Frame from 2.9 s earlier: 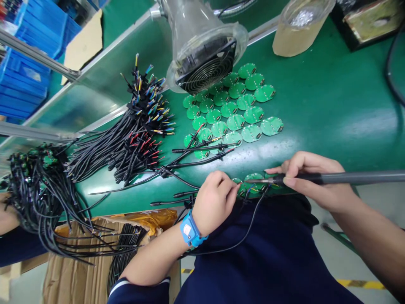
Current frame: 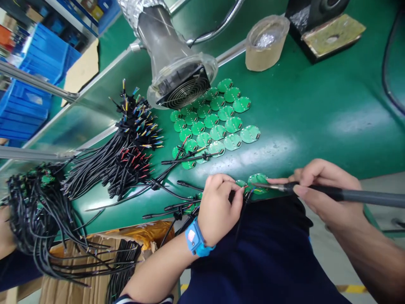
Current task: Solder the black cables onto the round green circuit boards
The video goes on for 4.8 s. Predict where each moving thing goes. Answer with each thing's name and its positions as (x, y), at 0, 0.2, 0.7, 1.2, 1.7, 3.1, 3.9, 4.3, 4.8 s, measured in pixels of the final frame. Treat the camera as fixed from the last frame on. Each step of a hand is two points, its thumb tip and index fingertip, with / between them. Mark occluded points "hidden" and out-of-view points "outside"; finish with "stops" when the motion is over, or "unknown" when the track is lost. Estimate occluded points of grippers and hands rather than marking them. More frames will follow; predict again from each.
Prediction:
soldering iron: (329, 193) (329, 193) (320, 195) (321, 182) (315, 186) (328, 176) (355, 185) stops
black cable: (151, 183) (151, 183) (151, 183) (151, 183) (151, 183) (154, 183) (181, 195) stops
left hand: (241, 190)/(242, 192) (241, 188)/(241, 192) (241, 189)/(241, 192) (241, 189)/(240, 191) (241, 188)/(240, 192) (211, 155)/(210, 153) (260, 182)/(260, 184) stops
right hand: (293, 190)/(304, 189) (287, 190)/(298, 188) (286, 194)/(295, 190) (292, 182)/(303, 182) (284, 186)/(292, 183) (315, 175)/(329, 172) (315, 186)/(328, 182) (317, 185)/(329, 181) (313, 184)/(325, 180)

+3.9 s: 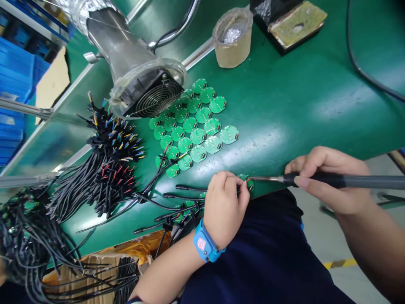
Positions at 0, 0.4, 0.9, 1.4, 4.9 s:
left hand: (243, 184)/(244, 185) (243, 185)/(244, 186) (244, 185)/(245, 185) (243, 184)/(244, 186) (85, 166)/(79, 156)

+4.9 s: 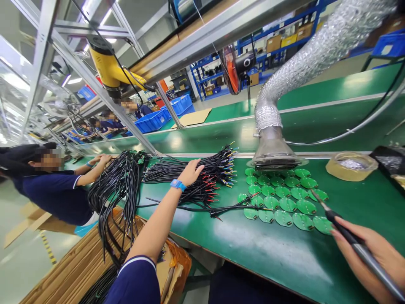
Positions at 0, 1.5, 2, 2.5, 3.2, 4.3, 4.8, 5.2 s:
soldering iron: hidden (329, 242) hidden hidden outside outside outside outside
round green circuit board: (302, 221) (302, 221) (316, 234) (335, 251) stops
round green circuit board: (323, 225) hidden hidden (360, 250) stops
small bunch of black cables: (190, 177) (209, 202) (210, 201) (220, 207) stops
black cable: hidden hidden hidden (200, 196) (205, 218) stops
left hand: (203, 167)/(202, 160) (242, 207)/(244, 202) (260, 201)/(261, 200) (255, 198)/(257, 195) (263, 261)/(269, 259) (271, 268)/(271, 268) (270, 269)/(271, 268) (270, 266)/(270, 267)

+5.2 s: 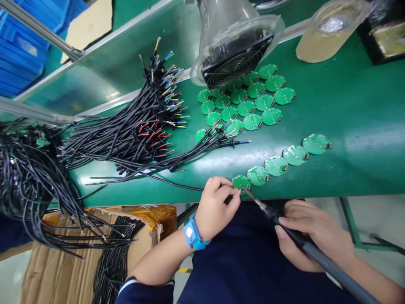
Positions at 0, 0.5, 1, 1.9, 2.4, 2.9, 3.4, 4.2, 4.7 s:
soldering iron: (304, 243) (307, 239) (308, 227) (331, 215) (346, 214) (347, 224) (336, 228) (330, 232) (335, 231)
black cable: hidden hidden hidden hidden (167, 163) (182, 172) stops
left hand: (238, 193)/(238, 194) (238, 191)/(239, 194) (239, 190)/(238, 195) (238, 189)/(235, 196) (229, 132)/(227, 134) (256, 185)/(256, 187) (254, 187)/(255, 186) (255, 185)/(255, 187) (255, 183)/(255, 187)
right hand: (276, 223)/(285, 235) (285, 224)/(288, 228) (283, 216)/(283, 209) (311, 211)/(321, 206) (321, 207)/(337, 204) (319, 216)/(329, 212) (308, 215)/(312, 216) (301, 216)/(307, 217) (306, 219)/(308, 216)

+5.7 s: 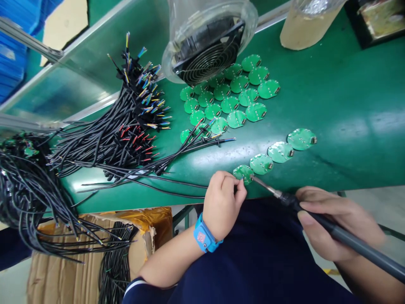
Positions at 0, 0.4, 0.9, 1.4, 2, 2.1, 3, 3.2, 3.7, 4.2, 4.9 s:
soldering iron: (323, 223) (314, 221) (334, 200) (346, 190) (357, 200) (357, 201) (352, 206) (359, 203) (347, 209) (359, 205) (341, 203)
round green circuit board: (243, 175) (243, 175) (244, 174) (227, 183) (227, 183) (227, 183) (227, 183) (227, 183) (227, 183) (227, 183) hidden
black cable: hidden hidden hidden (158, 164) (185, 167) (186, 166) (187, 166) (187, 167) stops
left hand: (241, 183)/(241, 186) (239, 181)/(239, 185) (238, 180)/(239, 186) (227, 141)/(225, 139) (260, 173)/(258, 179) (260, 173)/(259, 179) (260, 176)/(259, 178) (260, 177)/(258, 178) (260, 174)/(258, 177) (259, 171)/(257, 176) (257, 168)/(256, 174)
right hand: (299, 211)/(302, 207) (286, 207)/(288, 201) (313, 193)/(320, 190) (322, 182)/(334, 178) (324, 196)/(339, 194) (323, 196)/(338, 194) (322, 203)/(333, 199) (327, 199)/(342, 195) (315, 203)/(325, 199) (324, 199)/(340, 194) (311, 195)/(321, 193)

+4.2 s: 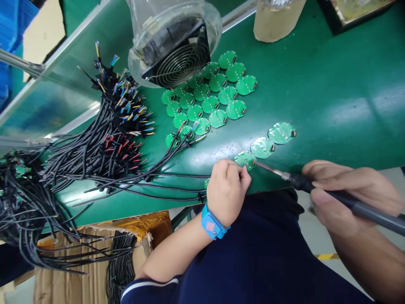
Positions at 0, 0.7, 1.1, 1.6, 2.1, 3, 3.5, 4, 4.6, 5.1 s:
soldering iron: (335, 197) (318, 196) (331, 199) (345, 192) (317, 146) (336, 218) (329, 217) (339, 217) (314, 224) (331, 212)
round green circuit board: (245, 160) (245, 160) (245, 160) (245, 160) (229, 175) (209, 177) (209, 177) (209, 177) hidden hidden
round green circuit board: (282, 133) (282, 133) (282, 133) (282, 133) (269, 155) stops
black cable: (171, 174) (171, 175) (171, 175) (172, 175) (149, 178) (160, 179) stops
left hand: (244, 169)/(243, 175) (241, 167)/(242, 172) (241, 166)/(241, 172) (242, 167)/(241, 172) (222, 173)/(219, 174) (249, 175)/(249, 180) (249, 173)/(246, 177) (248, 174)/(246, 177) (247, 170)/(247, 174) (245, 169)/(245, 174)
right hand: (305, 193)/(316, 187) (293, 190)/(298, 188) (305, 195)/(313, 191) (331, 188)/(335, 192) (301, 147)/(312, 138) (306, 210)/(313, 210) (299, 205)/(305, 205) (312, 205)/(322, 204) (286, 207)/(296, 221) (306, 197)/(304, 194)

